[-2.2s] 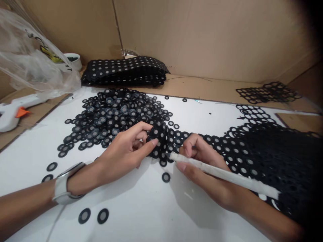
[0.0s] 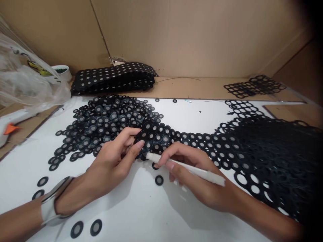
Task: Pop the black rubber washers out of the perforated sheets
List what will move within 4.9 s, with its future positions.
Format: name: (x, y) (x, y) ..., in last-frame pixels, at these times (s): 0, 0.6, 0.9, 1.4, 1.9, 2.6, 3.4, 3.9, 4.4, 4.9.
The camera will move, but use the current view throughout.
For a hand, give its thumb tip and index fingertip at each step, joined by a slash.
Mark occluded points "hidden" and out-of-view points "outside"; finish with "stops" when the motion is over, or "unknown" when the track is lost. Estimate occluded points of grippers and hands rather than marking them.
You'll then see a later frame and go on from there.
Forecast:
black perforated washer sheet: (179, 140) (180, 141) (179, 139) (180, 138) (180, 139) (183, 144) (183, 142) (176, 143) (171, 142) (171, 140)
white pen-shaped craft knife: (184, 168) (188, 166) (195, 165) (203, 163) (198, 169) (227, 166) (212, 162) (204, 162) (200, 163) (192, 164)
left hand: (139, 144)/(142, 137) (138, 146)/(143, 137) (138, 145)/(140, 139) (135, 144)/(138, 138) (135, 146)/(139, 138) (139, 156)/(153, 148) (147, 160)/(156, 149) (155, 162)/(148, 139) (152, 149)/(150, 145) (150, 150)/(149, 142)
right hand: (166, 161)/(160, 167) (170, 158)/(163, 165) (175, 158)/(174, 166) (181, 157)/(180, 166) (178, 162)/(174, 170) (194, 161)/(196, 169) (192, 159)/(191, 167) (188, 158)/(184, 164) (184, 161)/(179, 163) (178, 162)/(171, 165)

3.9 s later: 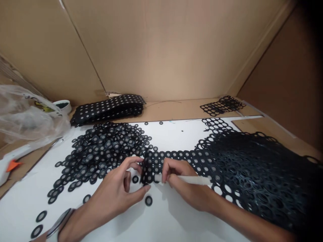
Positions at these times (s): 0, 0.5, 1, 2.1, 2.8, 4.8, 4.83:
black perforated washer sheet: (163, 163) (158, 163) (158, 161) (158, 163) (156, 164) (152, 162) (152, 162)
white pen-shaped craft knife: (182, 179) (181, 180) (174, 182) (190, 172) (190, 170) (191, 162) (190, 162)
left hand: (145, 183)/(139, 162) (142, 172)/(141, 167) (140, 173)/(140, 164) (139, 172)/(139, 156) (136, 166)/(136, 154) unknown
right hand: (170, 177)/(167, 183) (168, 180)/(164, 183) (163, 182)/(156, 185) (177, 171)/(175, 177) (177, 170)/(177, 175) (180, 163)/(181, 167) (180, 163)/(180, 166)

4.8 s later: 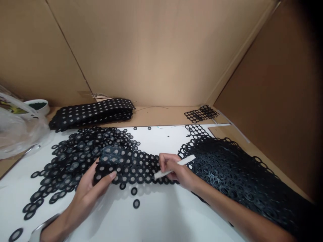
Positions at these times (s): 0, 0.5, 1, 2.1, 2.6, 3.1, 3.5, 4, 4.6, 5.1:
black perforated washer sheet: (140, 167) (139, 168) (139, 168) (143, 168) (143, 167) (146, 165) (145, 163) (148, 165) stops
white pen-shaped craft knife: (174, 167) (178, 170) (178, 172) (179, 173) (175, 174) (180, 174) (178, 178) (186, 174) (188, 169) (187, 170)
left hand: (116, 169)/(113, 160) (116, 170)/(111, 170) (122, 171)/(123, 165) (144, 177)/(136, 203) (154, 174)/(148, 195) (148, 172)/(139, 194) (150, 170)/(140, 192) (148, 170)/(140, 192) (160, 174)/(150, 191) (160, 173)/(156, 191)
right hand: (165, 168)/(165, 171) (167, 170)/(167, 173) (167, 169)/(165, 175) (169, 173)/(167, 178) (165, 173)/(164, 178) (169, 173)/(167, 178) (167, 175)/(164, 179) (174, 170)/(173, 176) (176, 167)/(177, 172) (176, 167)/(177, 173)

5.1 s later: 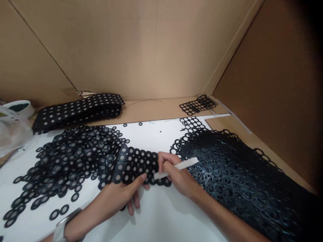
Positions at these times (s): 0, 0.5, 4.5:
black perforated washer sheet: (136, 165) (134, 164) (120, 158)
white pen-shaped craft knife: (175, 168) (170, 182) (183, 168)
left hand: (147, 172)/(146, 190) (143, 172)/(145, 190) (136, 164)/(131, 194)
right hand: (163, 166)/(164, 173) (155, 174)/(155, 182) (161, 158)/(158, 171)

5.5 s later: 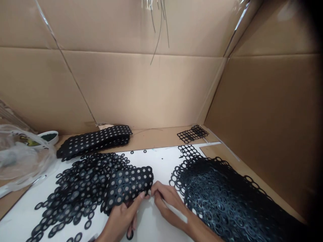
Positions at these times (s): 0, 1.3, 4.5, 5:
black perforated washer sheet: (129, 185) (126, 189) hidden outside
white pen-shaped craft knife: (170, 207) (173, 200) hidden hidden
left hand: (143, 192)/(133, 228) (148, 192)/(142, 212) (103, 211)/(115, 198) outside
right hand: (156, 193)/(151, 197) (163, 190)/(157, 188) unknown

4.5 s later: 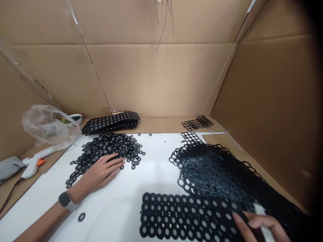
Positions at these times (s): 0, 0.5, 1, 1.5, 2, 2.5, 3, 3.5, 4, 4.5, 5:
black perforated washer sheet: hidden (190, 218) (162, 205) (144, 209) (147, 196) (146, 195) (147, 192) (153, 192) stops
white pen-shaped craft knife: hidden hidden (228, 209) (147, 195) (144, 184) (146, 182) (151, 177) (151, 176) (158, 172) (157, 173) (152, 178)
left hand: (116, 170)/(125, 163) (147, 207)/(153, 194) (123, 193)/(127, 190) (124, 193)/(128, 192) (126, 182)/(128, 178) (127, 177)/(129, 176) (123, 170)/(125, 170) (133, 172)/(131, 181) (127, 167)/(128, 164) (136, 177)/(136, 175) (132, 176)/(135, 179)

